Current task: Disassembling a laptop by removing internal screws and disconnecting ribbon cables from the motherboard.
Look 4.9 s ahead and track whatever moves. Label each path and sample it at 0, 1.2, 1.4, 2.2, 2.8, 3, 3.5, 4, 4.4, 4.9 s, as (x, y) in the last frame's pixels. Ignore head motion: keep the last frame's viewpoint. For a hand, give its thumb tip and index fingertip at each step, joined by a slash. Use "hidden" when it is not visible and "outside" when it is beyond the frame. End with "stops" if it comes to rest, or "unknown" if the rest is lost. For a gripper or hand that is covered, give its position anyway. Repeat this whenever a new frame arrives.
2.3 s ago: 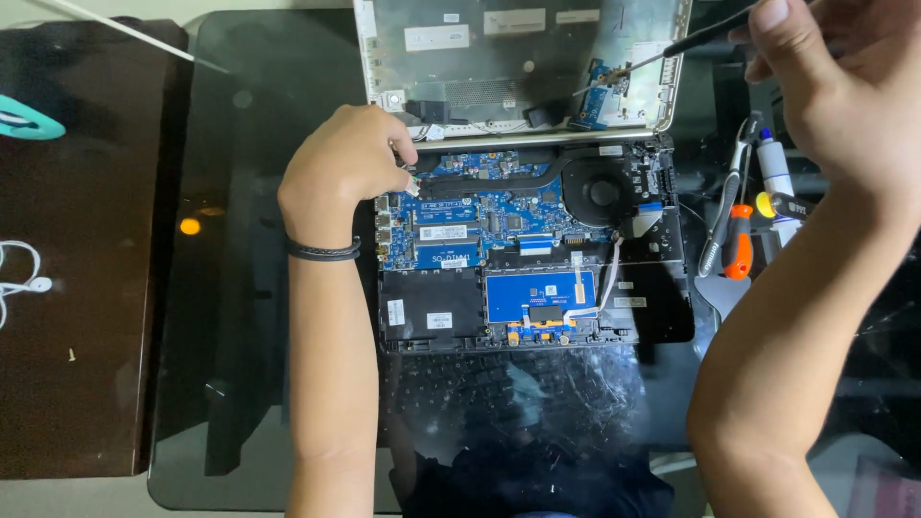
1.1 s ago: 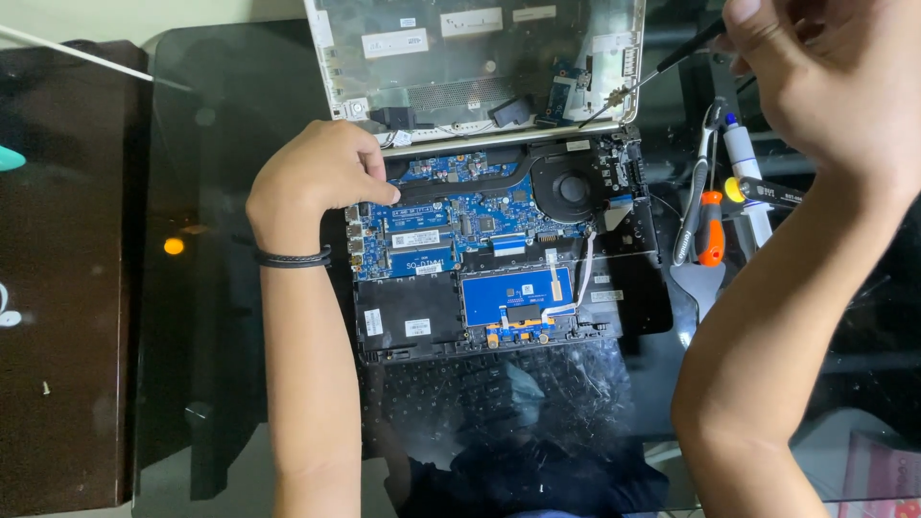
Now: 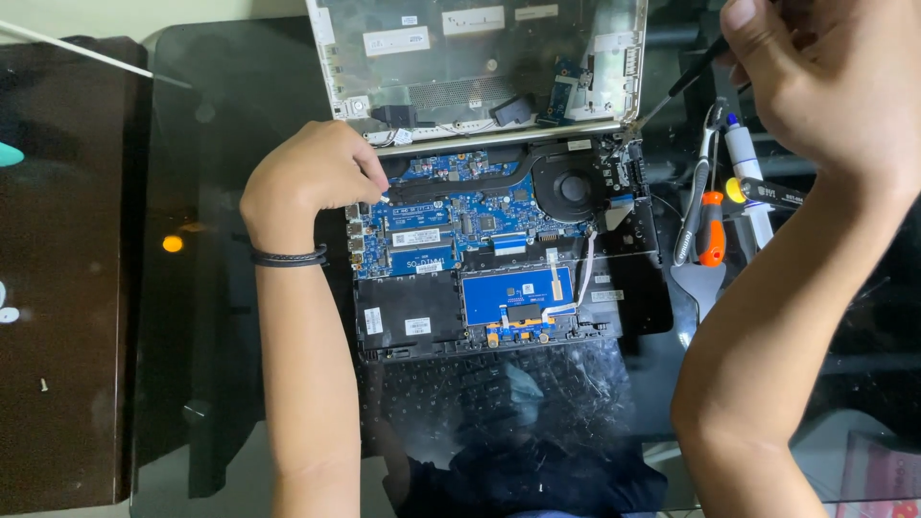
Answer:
black precision screwdriver with blue cap: (688, 76) (802, 74) (816, 74) (685, 78) (684, 79) (685, 77) (682, 79) stops
left hand: (377, 190)/(388, 194) (378, 189)/(391, 185) (379, 192)/(396, 189) (376, 190)/(398, 190) (377, 190)/(397, 191) (377, 188)/(395, 186) (368, 187)/(383, 180) (378, 185)/(395, 178) (517, 186)/(493, 174) (504, 157)/(506, 172)

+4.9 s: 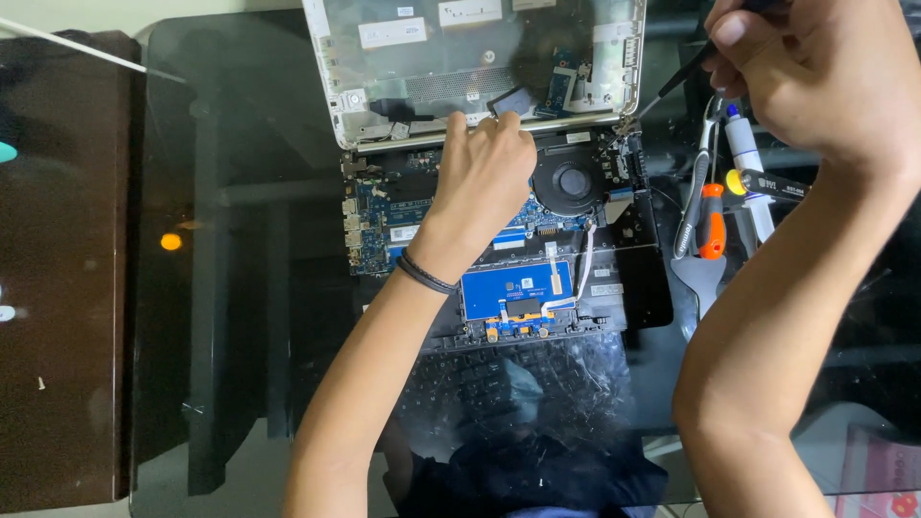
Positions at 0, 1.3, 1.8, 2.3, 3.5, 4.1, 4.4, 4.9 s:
black precision screwdriver with blue cap: (681, 75) (686, 76) (683, 78) (676, 74) (665, 61) (678, 63) (674, 69) (679, 73)
left hand: (502, 151)/(504, 166) (527, 161)/(524, 145) (533, 157)/(530, 143) (651, 103)/(674, 80) (671, 81)/(638, 86) (667, 86)/(672, 74) (668, 92)/(668, 82) (672, 100)/(667, 78)
right hand: (737, 13)/(729, 38) (744, 15)/(738, 39) (734, 13)/(733, 42) (723, 37)/(700, 25) (681, 6)/(724, 31) (725, 22)/(708, 34) (707, 22)/(701, 17) (714, 23)/(720, 6)

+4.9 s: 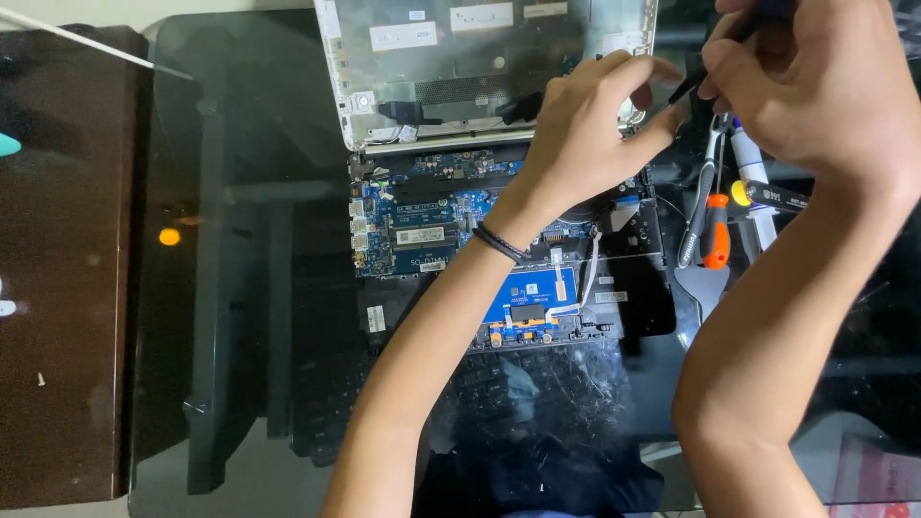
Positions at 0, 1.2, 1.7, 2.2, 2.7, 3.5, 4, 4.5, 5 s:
black precision screwdriver with blue cap: (688, 83) (740, 18) (699, 43) (689, 35) (629, 68) (658, 59) (618, 96) (624, 80) (624, 79)
left hand: (680, 110)/(676, 88) (532, 92)/(534, 102) (612, 106)/(555, 117) (599, 120)/(567, 81) (535, 82)/(503, 103) (528, 167)/(525, 156) (535, 173)/(523, 160) (533, 168)/(519, 163) (528, 165)/(515, 168)
right hand: (725, 35)/(731, 19) outside (753, 3)/outside (740, 1)/outside (651, 83)/(635, 50) (694, 98)/(661, 106) (619, 140)/(624, 135) (619, 138)/(626, 128) (628, 131)/(628, 129)

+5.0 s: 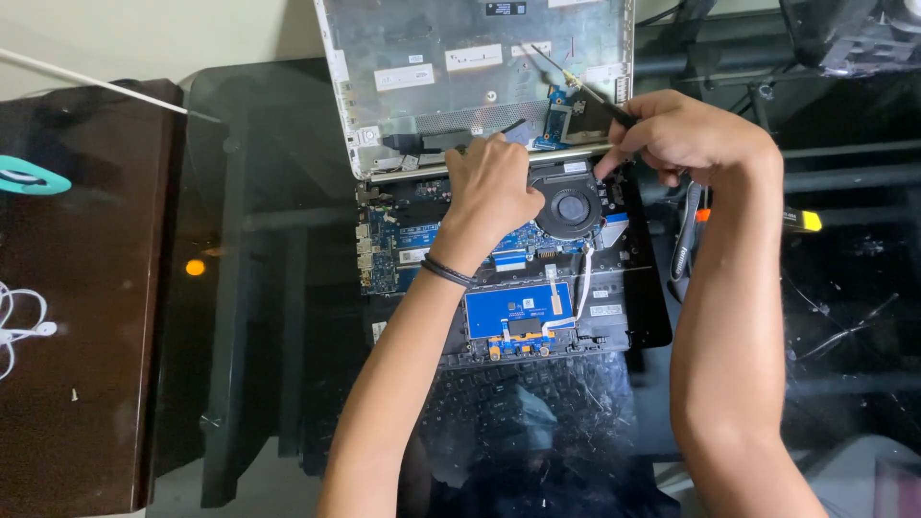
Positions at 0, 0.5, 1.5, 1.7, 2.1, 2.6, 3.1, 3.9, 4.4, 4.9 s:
black precision screwdriver with blue cap: (607, 107) (610, 83) (473, 131) (479, 113) (474, 116) (433, 140) (431, 143) (429, 146) (423, 143) (404, 123)
left hand: (524, 188)/(512, 191) (396, 178)/(404, 169) (434, 146)/(445, 152) (448, 142)/(455, 150) (451, 149)/(456, 156) (422, 162)/(421, 173) (421, 166)/(420, 178) (419, 169)/(417, 182) (418, 168)/(413, 179) (406, 140)/(410, 148)
right hand: (615, 153)/(614, 151) (623, 111)/(616, 105) (487, 131)/(475, 109) (502, 82)/(525, 50) (500, 82)/(491, 62) (446, 121)/(441, 102) (442, 124)/(435, 108) (436, 129)/(431, 110) (449, 118)/(418, 97) (430, 115)/(416, 32)

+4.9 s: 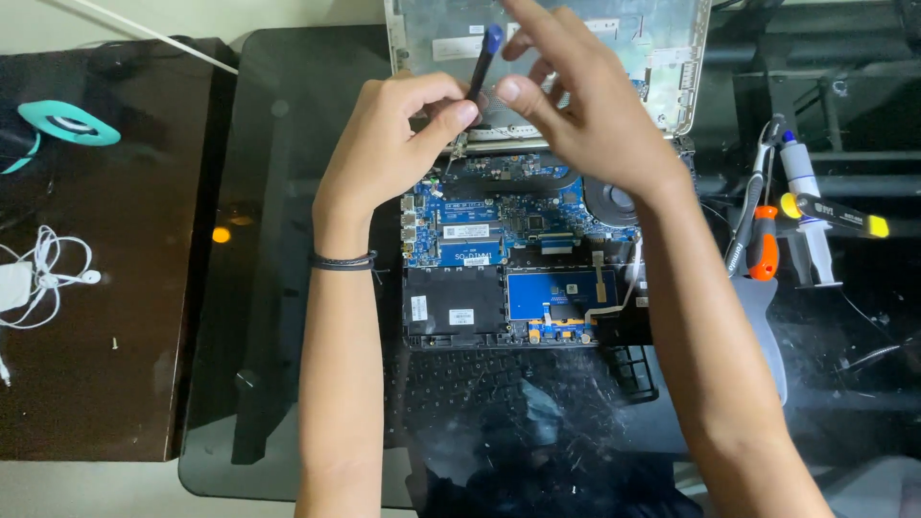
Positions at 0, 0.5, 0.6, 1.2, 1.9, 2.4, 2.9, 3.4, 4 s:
black precision screwdriver with blue cap: (473, 92) (454, 90) (448, 89) (444, 93) (446, 92) (452, 96) (456, 99) (454, 99) (446, 94)
left hand: (474, 110)/(475, 119) (461, 109)/(454, 118) (457, 110)/(450, 117) (454, 112)/(446, 120) (455, 115)/(446, 122) (460, 115)/(447, 128) (468, 117)/(457, 120) (465, 107)/(452, 110) (456, 106)/(443, 113)
right hand: (507, 83)/outside (718, 108)/(686, 102) (718, 121)/(687, 117) (709, 127)/(686, 127) (703, 130)/(686, 124) (652, 62)/(656, 52) (452, 59)/(459, 60) (460, 62)/(451, 65) (445, 56)/(443, 53)

